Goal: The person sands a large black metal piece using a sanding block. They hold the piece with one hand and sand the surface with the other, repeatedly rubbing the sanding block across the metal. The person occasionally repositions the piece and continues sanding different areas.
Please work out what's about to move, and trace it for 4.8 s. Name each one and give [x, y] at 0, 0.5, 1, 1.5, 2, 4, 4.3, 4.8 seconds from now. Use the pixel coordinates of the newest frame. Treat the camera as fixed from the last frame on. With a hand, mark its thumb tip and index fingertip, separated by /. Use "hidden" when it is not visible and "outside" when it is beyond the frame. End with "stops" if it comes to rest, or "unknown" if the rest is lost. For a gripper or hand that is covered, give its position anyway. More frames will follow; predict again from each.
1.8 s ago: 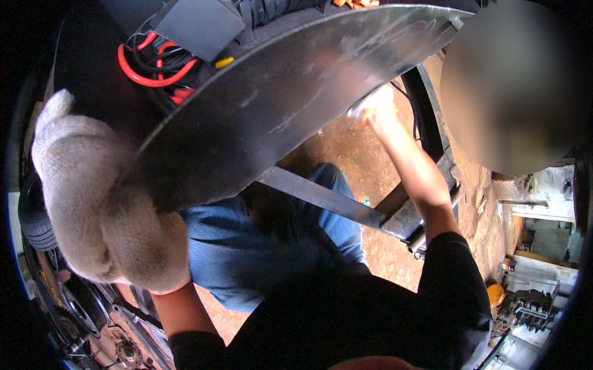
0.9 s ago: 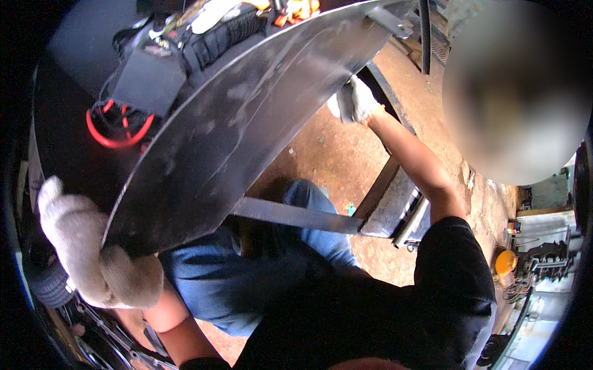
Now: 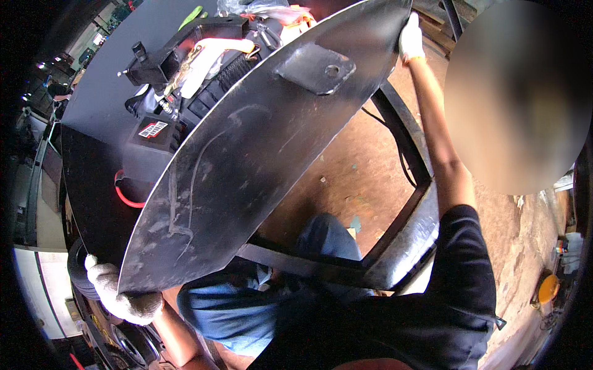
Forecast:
gray sanding block: [401, 43] [396, 55] [391, 68] [386, 82] hidden hidden hidden hidden
left hand: [125, 294]/[121, 275] [119, 296]/[120, 280] [115, 292]/[112, 279] [110, 290]/[93, 273] [110, 286]/[94, 273] [119, 278]/[112, 256] [124, 277]/[127, 258] [126, 261]/[125, 256]
right hand: outside outside [415, 5]/[402, 4] [405, 23]/[393, 20] outside [406, 14]/[396, 13] [410, 22]/[394, 19] outside

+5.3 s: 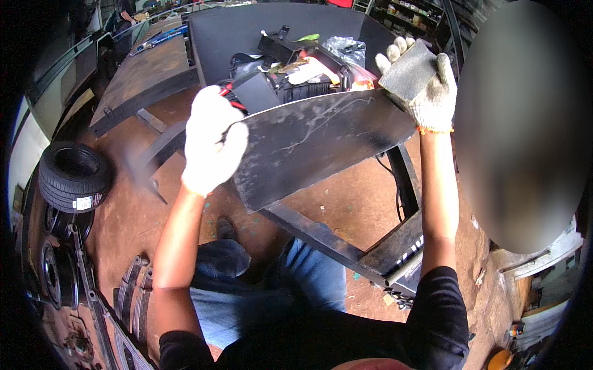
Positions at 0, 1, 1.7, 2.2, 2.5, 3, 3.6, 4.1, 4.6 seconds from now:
gray sanding block: [409, 71] [257, 184] [257, 192] [257, 189] [258, 189] [263, 188] [224, 182] [214, 174] [196, 61]
left hand: [239, 125]/[240, 120] [260, 204]/[241, 179] [239, 193]/[238, 184] [238, 190]/[238, 181] [239, 192]/[239, 182] [244, 194]/[240, 182] [233, 193]/[234, 171] [208, 174]/[212, 157] [172, 85]/[192, 50]
right hand: [449, 58]/[409, 38] [248, 191]/[238, 171] [273, 165]/[261, 164] [282, 170]/[266, 162] [282, 170]/[268, 162] [279, 172]/[274, 167] [247, 204]/[239, 184] [266, 198]/[252, 178] [252, 102]/[262, 93]

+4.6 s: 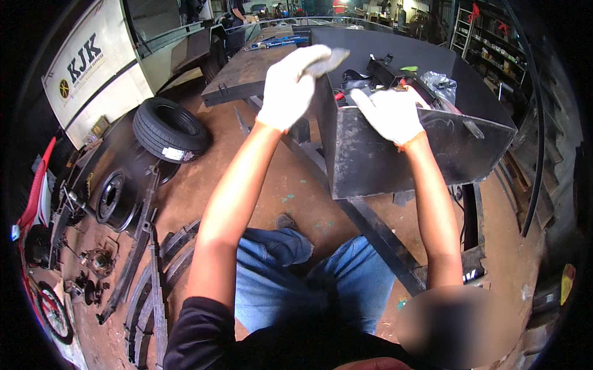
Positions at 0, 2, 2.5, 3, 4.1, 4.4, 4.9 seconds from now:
gray sanding block: [329, 61] hidden [178, 323] outside hidden hidden hidden

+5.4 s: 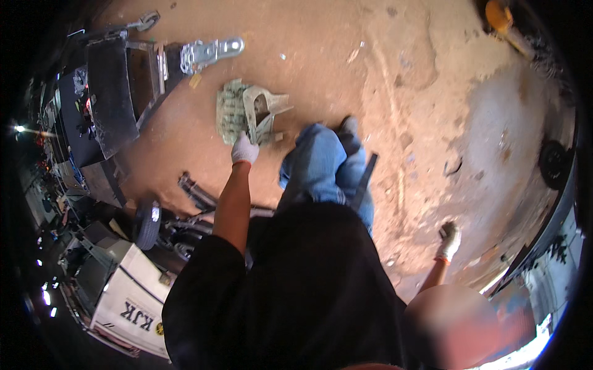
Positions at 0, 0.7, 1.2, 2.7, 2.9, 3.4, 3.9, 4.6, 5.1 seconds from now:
gray sanding block: hidden hidden hidden hidden hidden [335, 67] [290, 42] [229, 35] [231, 42]
worn green plastic chair: [247, 113] [285, 70] [319, 18] outside outside [198, 1] [202, 5] [196, 6] [196, 6]
left hand: [255, 144]/[246, 136] [311, 50]/[297, 55] [302, 9]/[290, 14] outside [243, 43]/[238, 50] [313, 54]/[318, 61] [275, 33]/[281, 40] [220, 23]/[221, 34] [229, 30]/[229, 36]
right hand: [453, 226]/[450, 222] [466, 88]/[460, 91] [393, 6]/[390, 8] outside outside outside outside outside outside

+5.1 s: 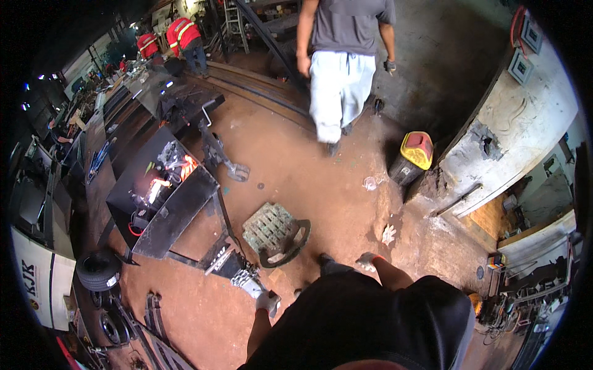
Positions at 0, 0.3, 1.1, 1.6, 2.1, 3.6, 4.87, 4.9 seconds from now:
gray sanding block: [275, 304] [275, 297] [324, 211] [340, 190] [339, 193] [304, 285] [292, 307] [285, 312]
left hand: [281, 296]/[277, 297] [275, 287]/[275, 287] [316, 208]/[318, 203] [336, 186]/[338, 181] [338, 188]/[336, 184] [314, 293]/[311, 293] [280, 303]/[286, 299] [275, 309]/[281, 303]
right hand: [356, 264]/[359, 267] [349, 256]/[354, 256] [320, 194]/[314, 199] [343, 175]/[337, 180] [342, 181]/[341, 184] [380, 214]/[379, 211] [300, 227]/[306, 230] [311, 227]/[315, 229]

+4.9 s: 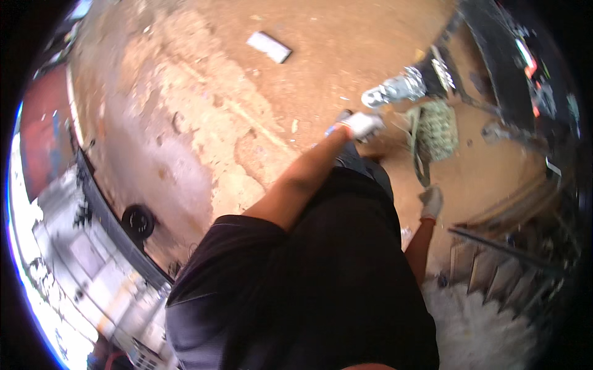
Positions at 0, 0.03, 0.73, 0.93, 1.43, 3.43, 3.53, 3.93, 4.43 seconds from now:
gray sanding block: [370, 135] [370, 126] [432, 148] hidden hidden hidden hidden [519, 115] [529, 111]
left hand: [383, 127]/[381, 131] [380, 119]/[381, 125] [447, 146]/[444, 148] [470, 184]/[465, 181] [507, 243]/[507, 237] [532, 117]/[533, 115] [535, 120]/[535, 113] [525, 115]/[525, 106] [531, 113]/[533, 107]
right hand: [436, 185]/[431, 188] [429, 192]/[424, 195] [432, 217]/[429, 218] [446, 223]/[444, 222] [446, 246]/[442, 246] unknown

